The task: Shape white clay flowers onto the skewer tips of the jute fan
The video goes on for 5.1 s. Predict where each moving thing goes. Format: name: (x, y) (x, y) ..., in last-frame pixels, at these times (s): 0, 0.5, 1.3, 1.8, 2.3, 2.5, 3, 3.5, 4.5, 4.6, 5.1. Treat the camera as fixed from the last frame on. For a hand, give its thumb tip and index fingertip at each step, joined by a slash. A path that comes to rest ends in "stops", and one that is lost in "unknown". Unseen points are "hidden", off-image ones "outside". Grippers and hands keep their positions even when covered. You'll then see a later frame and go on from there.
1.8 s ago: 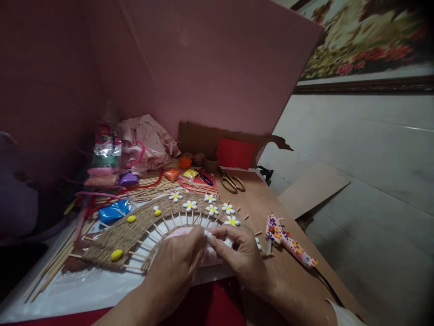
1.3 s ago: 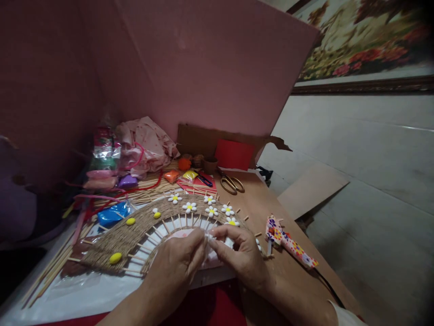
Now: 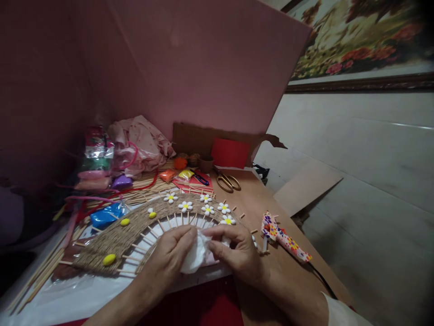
plastic bag of white clay: (195, 254) (195, 253) (196, 256) (197, 259) (201, 258) (202, 256) (193, 247) (189, 244) (188, 242) (189, 241) (193, 248)
small lump of white clay: hidden hidden hidden hidden hidden hidden (236, 244) (234, 240) (226, 223) (224, 223) (222, 225)
left hand: (200, 229)/(198, 251) (198, 227)/(199, 247) (202, 231)/(201, 250) (203, 236)/(202, 253) (205, 238)/(200, 259) (208, 237)/(204, 257) (200, 225)/(197, 241) (198, 221)/(194, 236) (197, 222)/(190, 236) (198, 221)/(191, 237) (199, 228)/(199, 243)
right hand: (207, 244)/(201, 235) (209, 248)/(205, 244) (209, 247)/(201, 239) (208, 245)/(200, 240) (208, 247)/(201, 244) (208, 242)/(205, 242) (225, 223)/(218, 220) (224, 220)/(219, 223) (230, 212)/(221, 226) (226, 214)/(223, 219) (218, 227)/(218, 213)

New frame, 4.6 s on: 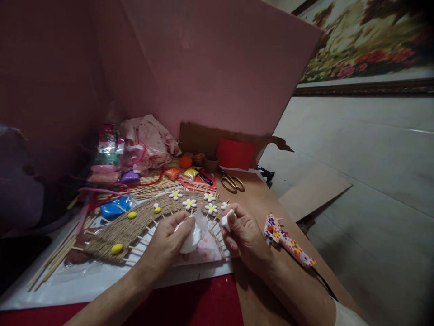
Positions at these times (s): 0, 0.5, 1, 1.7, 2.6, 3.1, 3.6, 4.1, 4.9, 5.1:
plastic bag of white clay: (193, 235) (196, 242) (201, 244) (201, 249) (198, 240) (198, 240) (198, 242) (200, 241) (207, 249) (204, 247)
small lump of white clay: (228, 220) (225, 222) (222, 225) (220, 231) (230, 214) (228, 226) (227, 238) (230, 237) (234, 235) (233, 233)
left hand: (202, 217)/(195, 232) (203, 223)/(202, 238) (205, 226)/(205, 240) (208, 230)/(207, 244) (205, 219)/(202, 235) (205, 218)/(203, 236) (208, 223)/(204, 238) (205, 220)/(204, 240) (206, 231)/(210, 230) (199, 227)/(203, 231)
right hand: (230, 211)/(227, 217) (221, 224)/(222, 210) (219, 229)/(221, 221) (213, 238)/(215, 231) (235, 212)/(232, 206) (214, 226)/(214, 233) (209, 236)/(210, 232) (214, 231)/(219, 238) (216, 232)/(217, 226) (219, 232)/(212, 218)

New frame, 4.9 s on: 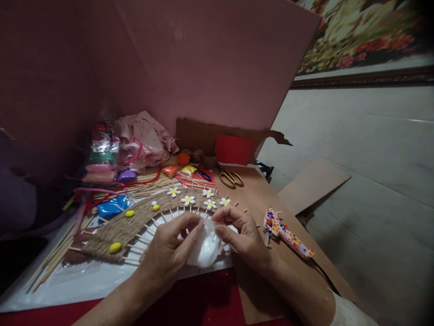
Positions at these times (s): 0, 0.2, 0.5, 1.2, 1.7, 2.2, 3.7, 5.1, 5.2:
plastic bag of white clay: (205, 245) (202, 243) (201, 237) (203, 236) (201, 240) (202, 241) (203, 242) (212, 234) (212, 235)
small lump of white clay: (232, 230) (231, 228) (224, 242) (227, 237) (227, 237) (231, 229) (230, 229) hidden hidden
left hand: (204, 227)/(208, 226) (197, 223)/(201, 227) (192, 225)/(196, 225) (202, 224)/(202, 222) (200, 224)/(198, 234) (197, 222)/(199, 227) (204, 222)/(202, 226) (204, 222)/(200, 231) (205, 223)/(199, 231)
right hand: (214, 228)/(215, 222) (217, 228)/(210, 214) (200, 244)/(200, 236) (207, 241)/(210, 237) (207, 242)/(213, 241) (211, 225)/(213, 230) (212, 228)/(212, 229) (212, 238)/(213, 240) (212, 240)/(213, 241)

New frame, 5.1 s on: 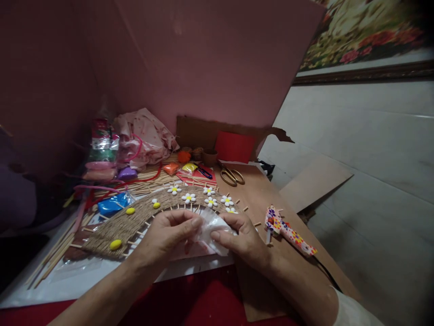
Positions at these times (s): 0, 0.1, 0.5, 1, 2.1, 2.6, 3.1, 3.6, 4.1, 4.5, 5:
plastic bag of white clay: (213, 232) (213, 232) (213, 233) (213, 235) (212, 233) (214, 234) (214, 236) (214, 238) (213, 236) (211, 238) (211, 248)
left hand: (205, 219)/(200, 229) (205, 220)/(199, 229) (206, 225)/(203, 230) (205, 228)/(202, 236) (203, 227)/(201, 228) (206, 229)/(203, 233) (206, 228)/(202, 236) (206, 228)/(204, 234) (203, 228)/(201, 236) (203, 229)/(199, 243) (204, 233)/(202, 242)
right hand: (212, 235)/(213, 237) (213, 237)/(214, 239) (213, 234)/(215, 240) (213, 236)/(217, 246) (215, 231)/(218, 242) (214, 233)/(220, 244) (214, 234)/(219, 245) (213, 240)/(216, 248) (213, 237)/(217, 246) (215, 224)/(210, 233) (209, 233)/(211, 239)

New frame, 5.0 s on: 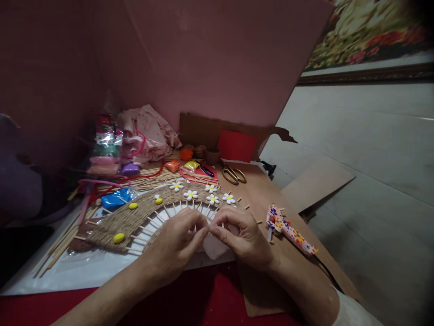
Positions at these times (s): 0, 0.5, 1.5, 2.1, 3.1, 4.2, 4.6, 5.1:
plastic bag of white clay: (214, 243) (215, 244) (215, 246) (213, 247) (157, 177) stops
small lump of white clay: hidden hidden hidden hidden hidden (196, 204) (221, 227) (221, 229)
left hand: (207, 229)/(204, 237) (205, 223)/(201, 235) (209, 226)/(205, 236) (213, 227)/(207, 233) (211, 215)/(212, 209) (202, 206)/(201, 199) (216, 236)/(237, 231) (209, 230)/(228, 225)
right hand: (212, 228)/(213, 234) (219, 221)/(222, 231) (212, 227)/(217, 233) (213, 225)/(217, 232) (214, 232)/(215, 208) (237, 206)/(243, 224) (231, 212)/(236, 222) (235, 215)/(238, 228)

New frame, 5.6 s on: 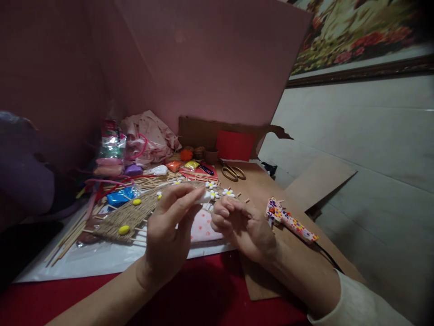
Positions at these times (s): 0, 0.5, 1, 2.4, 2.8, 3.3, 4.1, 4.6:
small lump of white clay: (205, 193) (222, 213) (222, 214) (209, 200) (206, 199) (207, 199) (208, 200) (215, 206)
left hand: (197, 206)/(212, 191) (210, 217)/(228, 209) (214, 219)/(228, 216) (204, 206)/(211, 201) (203, 205)/(208, 200) (204, 205)/(208, 200) (204, 206)/(210, 201) (206, 211)/(217, 205)
right hand: (230, 201)/(235, 212) (229, 203)/(233, 211) (226, 217)/(225, 202) (224, 209)/(227, 199) (224, 214)/(227, 199) (222, 214)/(228, 202) (223, 212)/(230, 205) (221, 210)/(228, 206)

